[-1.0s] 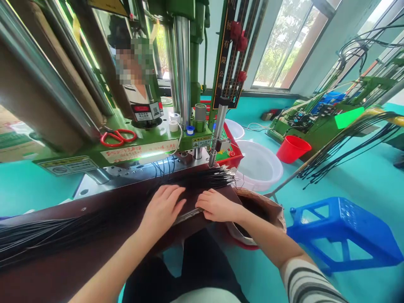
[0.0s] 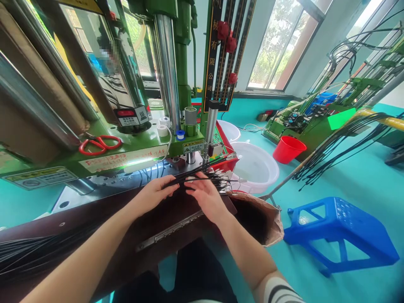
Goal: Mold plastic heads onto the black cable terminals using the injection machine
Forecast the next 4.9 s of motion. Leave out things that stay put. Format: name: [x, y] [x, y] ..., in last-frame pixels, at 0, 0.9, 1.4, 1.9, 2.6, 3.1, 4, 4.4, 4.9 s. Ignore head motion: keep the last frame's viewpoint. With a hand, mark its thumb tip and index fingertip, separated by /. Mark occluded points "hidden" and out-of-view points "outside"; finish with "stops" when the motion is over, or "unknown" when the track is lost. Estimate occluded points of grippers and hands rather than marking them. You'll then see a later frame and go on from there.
metal terminal fixture bar: [172, 230] [172, 230] [172, 230] [172, 230] [172, 230] [164, 230] [182, 202] [180, 200] [183, 200]
bunch of black cables with metal terminals: [186, 175] [191, 190] [187, 206] [156, 271] [179, 252] [151, 238] [172, 235] [176, 234] [164, 238]
left hand: [179, 185]/[177, 189] [175, 190]/[183, 187] [174, 217]/[176, 220] [161, 301]/outside [189, 227]/[194, 238] [159, 210]/[165, 216] [189, 219]/[185, 225] [191, 220]/[190, 227] [179, 211]/[176, 219]
right hand: [195, 192]/[197, 172] [214, 180]/[211, 182] [213, 182]/[207, 181] [128, 296]/outside [170, 217]/[156, 225] [187, 215]/[176, 207] [195, 203]/[191, 212] [192, 204]/[188, 211] [194, 204]/[188, 198]

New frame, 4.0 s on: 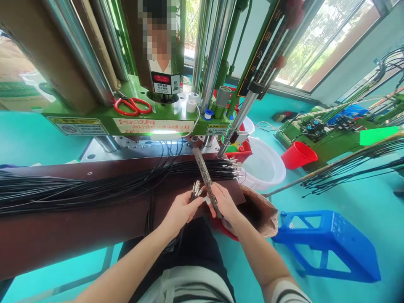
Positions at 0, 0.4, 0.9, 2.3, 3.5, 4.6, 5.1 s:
metal terminal fixture bar: [206, 179] [203, 178] [206, 179] [199, 183] [200, 182] [195, 185] [192, 186]
bunch of black cables with metal terminals: [188, 206] [190, 206] [181, 207] [181, 215] [177, 220] [178, 225] [177, 224]
left hand: [205, 196]/[199, 200] [206, 198]/[203, 204] [197, 187]/[192, 193] [202, 194]/[192, 198] [184, 182]/[183, 190] [173, 177]/[171, 189] [184, 184]/[180, 193]
right hand: [212, 184]/[206, 191] [208, 184]/[202, 189] [210, 184]/[204, 178] [205, 189]/[198, 181] [205, 189]/[201, 177] [203, 192]/[196, 181] [200, 194]/[194, 182]

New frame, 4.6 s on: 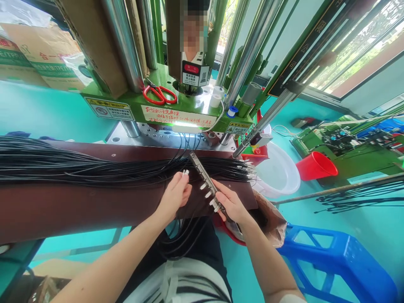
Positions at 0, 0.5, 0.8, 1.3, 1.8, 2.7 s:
metal terminal fixture bar: [208, 183] [204, 183] [206, 182] [203, 184] [199, 183] [201, 186]
bunch of black cables with metal terminals: [189, 221] [188, 220] [189, 219] [187, 217] [184, 219] [199, 216]
left hand: [190, 172]/[186, 184] [199, 180]/[193, 189] [188, 170]/[189, 185] [194, 178]/[185, 188] [195, 178]/[191, 186] [154, 185]/[158, 183]
right hand: [216, 192]/[210, 179] [214, 194]/[207, 180] [215, 192]/[209, 179] [214, 194]/[206, 182] [211, 197]/[204, 183] [221, 189]/[210, 187]

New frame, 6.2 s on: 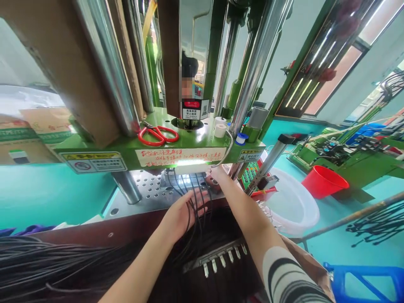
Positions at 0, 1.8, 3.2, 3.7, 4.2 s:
metal terminal fixture bar: [215, 255] [212, 261] [192, 175] [190, 175] hidden
bunch of black cables with metal terminals: [224, 282] outside [203, 205] [202, 195] [202, 197]
bunch of black cables with molded heads: [196, 206] hidden [94, 204] stops

